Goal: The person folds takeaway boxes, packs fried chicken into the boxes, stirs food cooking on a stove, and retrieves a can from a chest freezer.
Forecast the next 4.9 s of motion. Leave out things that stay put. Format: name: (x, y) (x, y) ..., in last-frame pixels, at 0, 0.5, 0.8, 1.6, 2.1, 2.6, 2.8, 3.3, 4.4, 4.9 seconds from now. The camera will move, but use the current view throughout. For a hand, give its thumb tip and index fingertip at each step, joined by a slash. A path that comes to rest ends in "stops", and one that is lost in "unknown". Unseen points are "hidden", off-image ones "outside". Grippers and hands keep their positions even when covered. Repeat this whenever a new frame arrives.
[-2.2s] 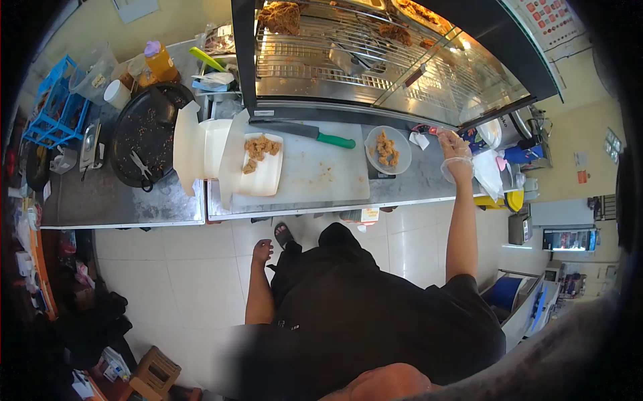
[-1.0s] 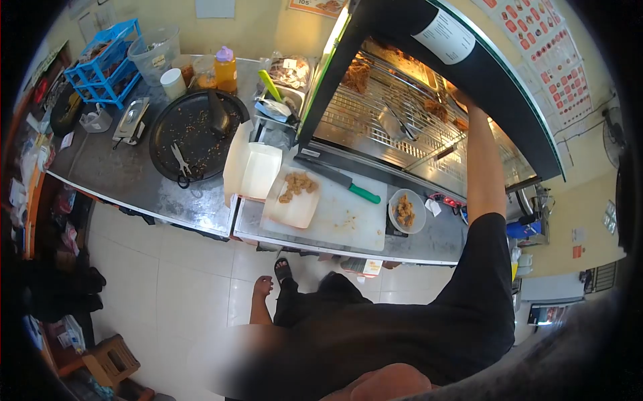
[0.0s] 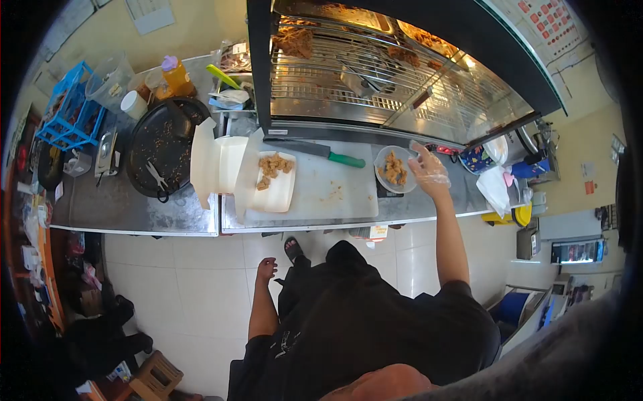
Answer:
translucent plastic bowl: (396, 169) (396, 169) (396, 169) (306, 153) (219, 112) (214, 143) (210, 145) (214, 115) (325, 162) (325, 162)
portion of fried chicken pieces: (394, 169) (394, 169) (394, 169) (302, 153) (222, 112) (232, 136) (228, 149) (230, 156) (230, 156) hidden
sliding glass warmer door: (464, 104) (464, 104) (464, 104) hidden hidden hidden hidden hidden (457, 109) (320, 62)
left hand: (273, 258)/(275, 258) (273, 253)/(275, 254) (272, 257)/(274, 258) (260, 239)/(267, 237) (242, 256)/(248, 253) (231, 271)/(235, 267) (229, 270)/(233, 265) (234, 242)/(238, 237) (303, 237)/(309, 234) (404, 226)/(397, 203)
right hand: (412, 162)/(415, 150) (437, 181)/(436, 183) (431, 180)/(429, 184) (331, 164)/(326, 165) (250, 118)/(250, 114) (231, 125)/(211, 104) (226, 125)/(200, 112) (245, 112)/(232, 83) (405, 112)/(416, 102) (390, 167)/(402, 145)

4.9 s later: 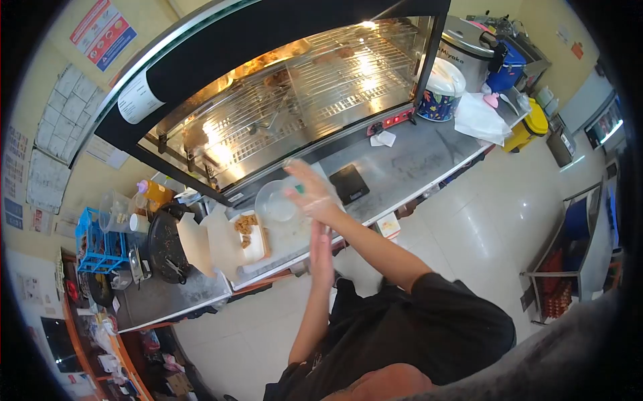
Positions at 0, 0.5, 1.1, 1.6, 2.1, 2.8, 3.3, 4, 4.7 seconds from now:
left hand: (324, 236)/(317, 216) (309, 204)/(325, 192) (435, 200)/(433, 197) (495, 283)/(489, 284) (553, 306)/(550, 305) (557, 355)/(554, 355) (568, 362)/(566, 362) (575, 355)/(573, 355) unknown
right hand: (290, 190)/(293, 165) (362, 276)/(358, 254) (484, 286)/(482, 280) (530, 358)/(530, 355) (470, 365)/(468, 364) (536, 392)/(535, 391) unknown

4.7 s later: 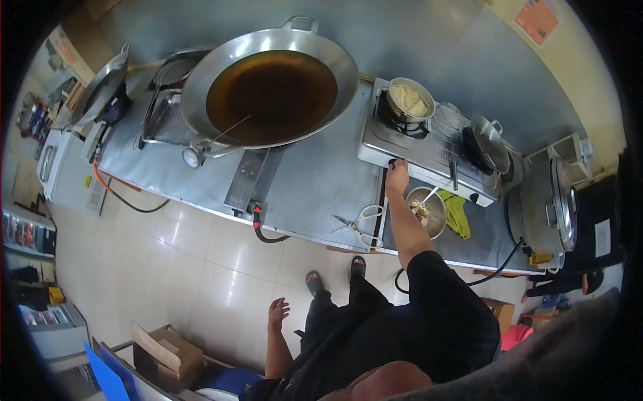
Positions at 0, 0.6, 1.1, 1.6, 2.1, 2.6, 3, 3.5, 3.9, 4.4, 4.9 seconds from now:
wire mesh strainer: (448, 126) (448, 126) (448, 126) (448, 126) (448, 126) (448, 126) (448, 126) (447, 125) (466, 102) (423, 96) (426, 87)
left hand: (282, 300)/(283, 299) (281, 315)/(283, 313) (288, 315)/(290, 315) (287, 323)/(288, 321) (286, 320)/(288, 319) (286, 322)/(287, 321) (286, 322)/(287, 321) (278, 312)/(279, 311) (287, 301)/(287, 300) (288, 301)/(288, 299) (292, 299)/(293, 298)
right hand: (392, 165)/(395, 164) (392, 166)/(395, 161) (392, 165)/(393, 161) (393, 166)/(394, 161) (391, 168)/(395, 161) (391, 166)/(396, 162) (409, 162)/(415, 157) (449, 175)/(457, 165) (462, 150)/(468, 144) (455, 137)/(456, 135) (462, 131)/(454, 131)

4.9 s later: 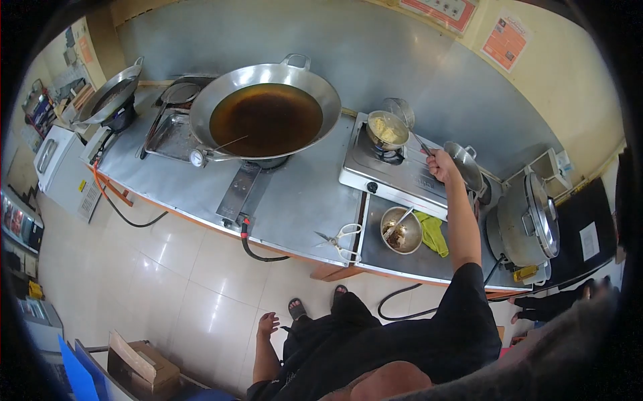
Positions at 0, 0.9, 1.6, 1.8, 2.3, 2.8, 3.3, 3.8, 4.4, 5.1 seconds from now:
wire mesh strainer: (400, 116) (398, 121) (396, 125) (396, 126) (398, 123) (391, 115) (401, 115) (392, 130) (328, 137) hidden
left hand: (273, 312)/(275, 312) (272, 315)/(273, 315) (271, 316)/(272, 316) (270, 316)/(272, 315) (270, 318)/(271, 318) (270, 322)/(271, 321) (284, 313)/(284, 313) (288, 326)/(288, 327) (219, 339)/(222, 336) (125, 322)/(131, 322)
right hand: (430, 150)/(423, 151) (428, 146)/(430, 148) (428, 148)/(425, 152) (423, 148)/(423, 153) (428, 149)/(426, 153) (427, 147)/(427, 148) (431, 145)/(433, 143) (413, 174)/(416, 164) (228, 305)/(227, 308) (71, 261)/(78, 262)

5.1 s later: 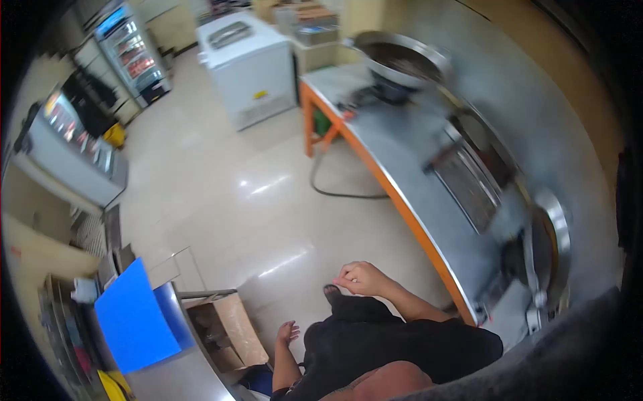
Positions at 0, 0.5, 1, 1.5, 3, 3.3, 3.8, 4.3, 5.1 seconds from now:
metal tray: (230, 34) (230, 34) (230, 34) (230, 34) (228, 28) (226, 23) (218, 14) (221, 17) (224, 21)
white chest freezer lid: (241, 43) (241, 43) (241, 43) (241, 43) (241, 43) (241, 43) (237, 51) (228, 40) (245, 4)
left hand: (292, 321)/(294, 320) (222, 247)/(226, 249) (182, 170)/(185, 172) (164, 137)/(167, 141) (208, 34)/(206, 32) (207, 31)/(207, 30) (209, 22)/(212, 20) (214, 28)/(219, 26) (215, 27)/(218, 26)
right hand: (337, 282)/(351, 290) (200, 176)/(203, 179) (191, 98)/(192, 100) (205, 67)/(205, 62) (233, 25)/(234, 28) (231, 21)/(234, 26) (203, 52)/(203, 53) (198, 40)/(195, 47) outside

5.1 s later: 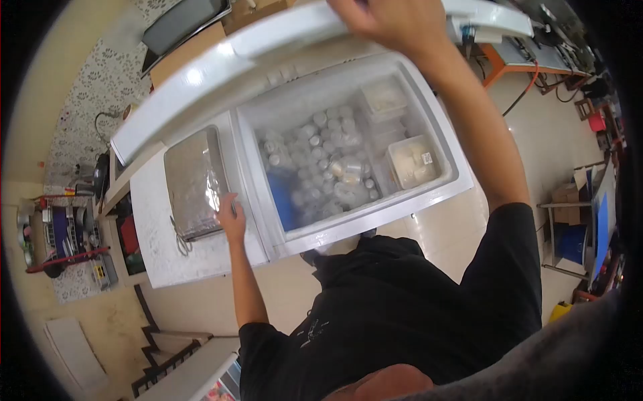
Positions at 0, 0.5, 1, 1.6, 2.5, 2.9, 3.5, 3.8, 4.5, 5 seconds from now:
white chest freezer lid: (291, 40) hidden hidden (345, 17) (345, 17) (345, 17) (345, 17) (345, 17) outside outside
drink can: hidden hidden hidden hidden hidden hidden (307, 196) (322, 168) (531, 231) (521, 244)

